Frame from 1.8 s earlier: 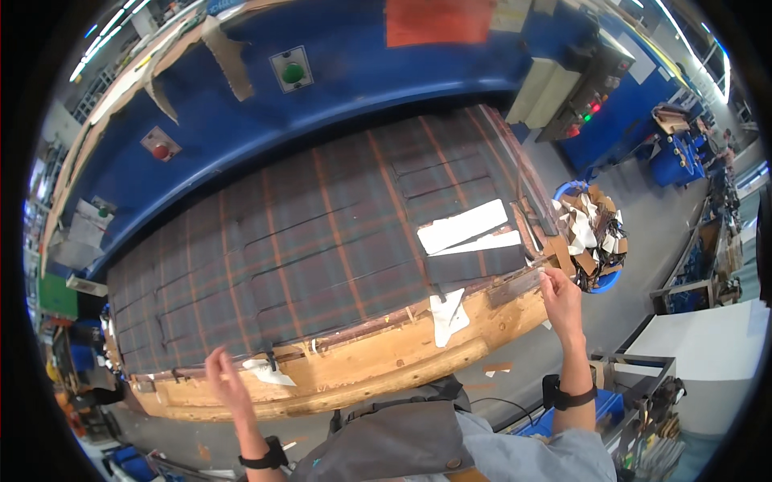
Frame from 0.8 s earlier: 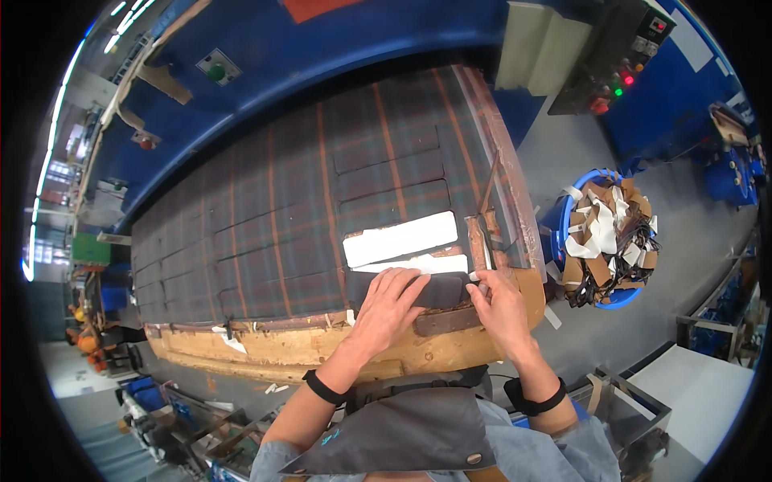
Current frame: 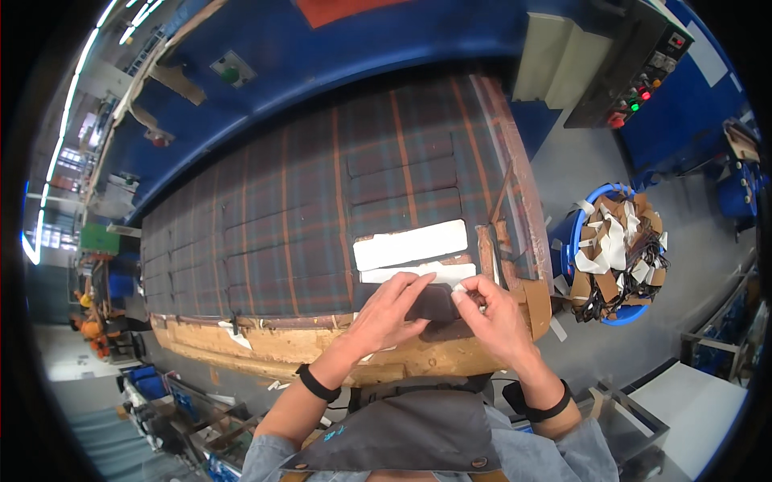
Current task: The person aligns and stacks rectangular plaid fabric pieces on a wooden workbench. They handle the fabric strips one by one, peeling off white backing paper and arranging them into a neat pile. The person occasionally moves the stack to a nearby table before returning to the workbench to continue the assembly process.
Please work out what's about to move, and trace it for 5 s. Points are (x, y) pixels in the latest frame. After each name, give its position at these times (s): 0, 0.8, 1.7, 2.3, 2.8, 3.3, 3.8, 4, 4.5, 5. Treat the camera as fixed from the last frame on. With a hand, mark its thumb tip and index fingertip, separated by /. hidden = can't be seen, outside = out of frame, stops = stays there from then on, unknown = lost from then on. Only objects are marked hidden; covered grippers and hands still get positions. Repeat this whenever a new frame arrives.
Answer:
stack of short plaid fabric pieces: (425, 302) (341, 285) (404, 194) (415, 198) (415, 195) (411, 190) (413, 189) (412, 189) (399, 179) (397, 162)
left hand: (422, 322)/(432, 275) (347, 254)/(359, 227) (403, 213)/(404, 168) (415, 218)/(419, 180) (419, 217)/(419, 180) (415, 206)/(415, 181) (416, 206)/(415, 180) (413, 204)/(413, 179) (381, 196)/(397, 161) (400, 175)/(392, 151)
right hand: (458, 297)/(460, 294) (404, 277)/(405, 264) (436, 236)/(428, 233) (432, 234)/(431, 226) (427, 227)/(426, 219) (428, 235)/(422, 234) (436, 218)/(430, 216) (436, 219)/(431, 217) (444, 227)/(441, 222) (431, 204)/(428, 198)

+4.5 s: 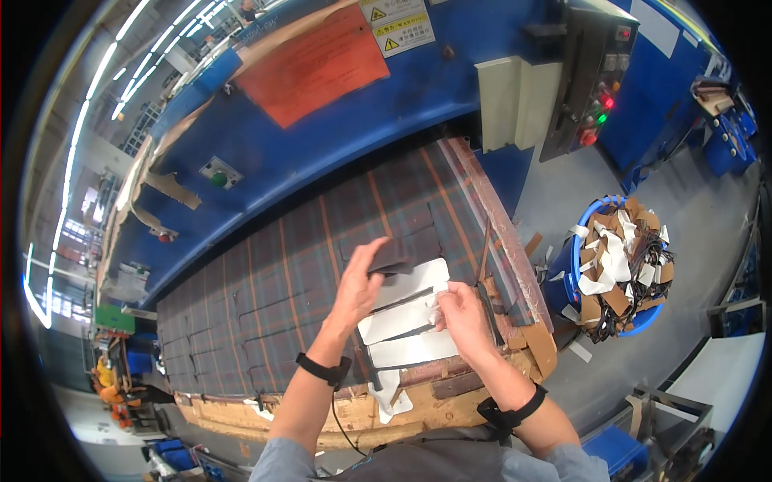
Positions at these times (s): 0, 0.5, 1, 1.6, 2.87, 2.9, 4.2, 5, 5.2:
stack of short plaid fabric pieces: (388, 257) (385, 240) (393, 240) (390, 238) (388, 218) (388, 218) (375, 376) (366, 417) (367, 419)
left hand: (375, 275)/(383, 241) (389, 252)/(378, 230) (400, 251)/(389, 231) (391, 249)/(383, 232) (391, 233)/(381, 206) (392, 234)/(380, 207) (339, 330)/(399, 336) (321, 365)/(390, 403) (315, 370)/(385, 405)
right hand: (438, 293)/(436, 288) (421, 275)/(419, 269) (414, 273)/(414, 264) (410, 273)/(408, 270) (402, 241)/(401, 235) (402, 242)/(401, 236) (389, 317)/(381, 294) (369, 369)/(362, 350) (373, 367)/(361, 345)

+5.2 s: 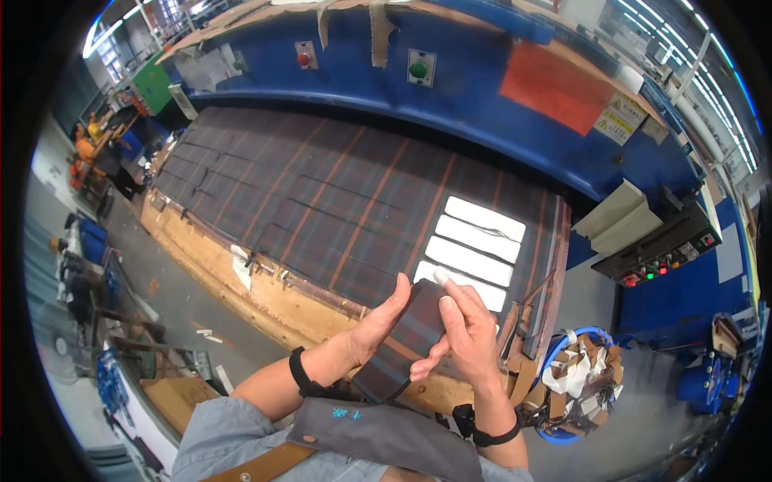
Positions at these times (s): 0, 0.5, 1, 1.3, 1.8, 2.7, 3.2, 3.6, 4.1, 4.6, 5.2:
stack of short plaid fabric pieces: (403, 342) (424, 311) (428, 316) (406, 311) (404, 290) (375, 347) (407, 348) (410, 353) (358, 370) (303, 375) (259, 361)
left hand: (397, 270)/(443, 337) (433, 337)/(434, 288) (424, 331)/(430, 276) (404, 333)/(406, 264) (390, 297)/(383, 283) (347, 353)/(345, 334) (355, 332)/(387, 293) (379, 325)/(393, 285) (314, 341)/(310, 302) (245, 330)/(255, 323) (206, 316)/(218, 317)
right hand: (445, 302)/(441, 279) (453, 302)/(459, 278) (417, 312)/(431, 275) (413, 313)/(413, 276) (416, 299)/(421, 279) (403, 359)/(401, 343) (434, 370)/(423, 348) (438, 377)/(422, 361) (397, 384)/(377, 378) (335, 388)/(327, 381) (288, 376)/(287, 370)

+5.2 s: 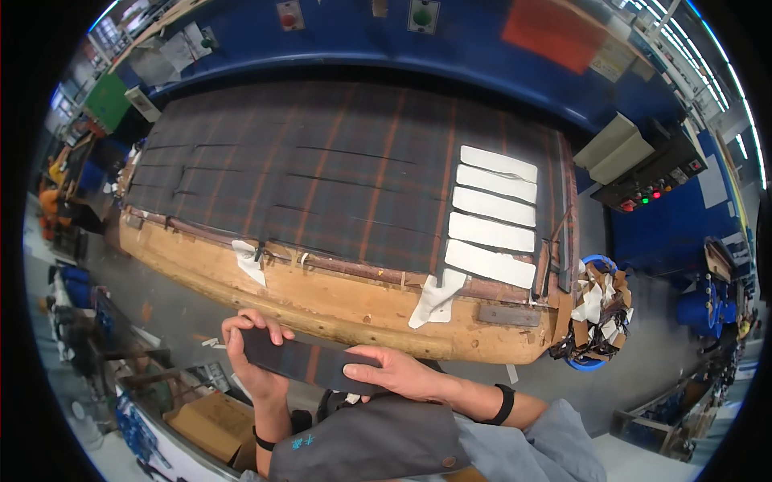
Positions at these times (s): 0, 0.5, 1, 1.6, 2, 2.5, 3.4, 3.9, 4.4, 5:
stack of short plaid fabric pieces: (308, 363) (244, 351) (243, 416) outside (159, 481) outside outside outside outside outside
left hand: (233, 331)/(247, 328) (228, 336)/(240, 327) (266, 377)/(268, 358) (214, 451)/(219, 439) (198, 472)/(199, 468) outside (221, 480)/outside (223, 479)/outside (223, 480)/outside outside
right hand: (345, 369)/(335, 361) (342, 337)/(331, 333) (305, 362)/(296, 356) (202, 427)/(198, 421) (170, 436)/(170, 427) (174, 471)/(172, 464) (195, 462)/(193, 454) (196, 464)/(191, 457) (196, 459)/(188, 451) (207, 465)/(212, 462)

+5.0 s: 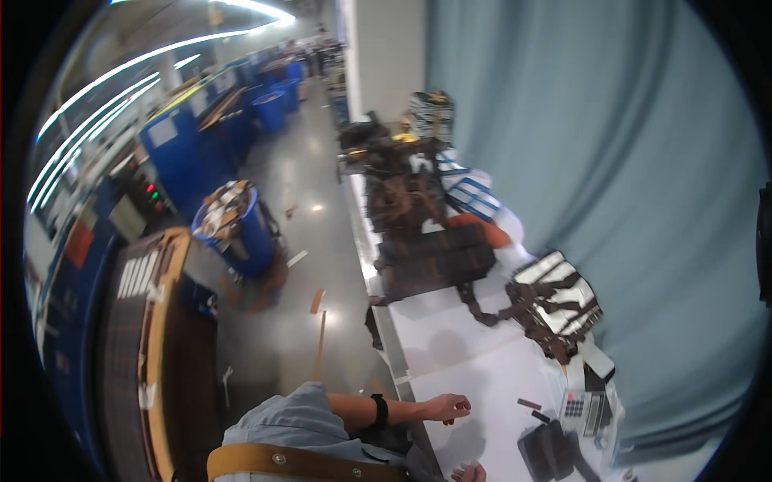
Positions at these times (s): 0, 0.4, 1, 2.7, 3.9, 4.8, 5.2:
left hand: (467, 412)/(465, 409) (378, 391)/(381, 390) (251, 329)/(257, 328) (150, 325)/(147, 325) (150, 316)/(144, 317) (148, 318)/(147, 322) (148, 323)/(151, 326)
right hand: (468, 468)/(469, 465) (430, 434)/(429, 430) (315, 354)/(314, 349) (154, 302)/(156, 309) (148, 298)/(149, 301) (153, 300)/(155, 308) (152, 305)/(154, 312)

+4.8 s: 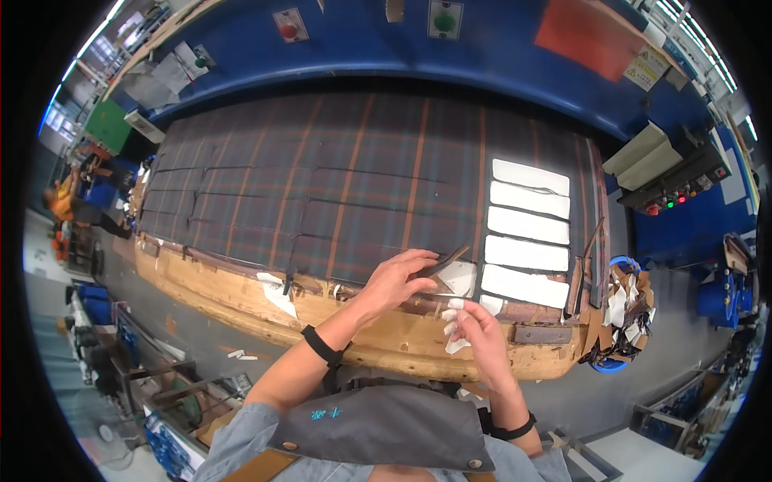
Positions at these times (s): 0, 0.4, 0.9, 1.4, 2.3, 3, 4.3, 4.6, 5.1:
long plaid fabric strip: (376, 265) (373, 261) (368, 262) (375, 271) (391, 272) (393, 276) (369, 266) (391, 276) (391, 276)
left hand: (433, 282)/(432, 264) (425, 277)/(423, 273) (429, 272)/(425, 276) (439, 292)/(442, 274) (366, 277)/(353, 235) (337, 248)/(343, 243) (390, 290)/(403, 276) (365, 264)/(376, 247) (307, 242)/(312, 241)
right hand: (460, 312)/(449, 306) (454, 298)/(448, 290) (475, 300)/(468, 288) (468, 269)/(472, 261) (482, 285)/(476, 281) (475, 293)/(475, 278) (408, 319)/(416, 286) (495, 298)/(513, 277) (467, 281)/(480, 258)

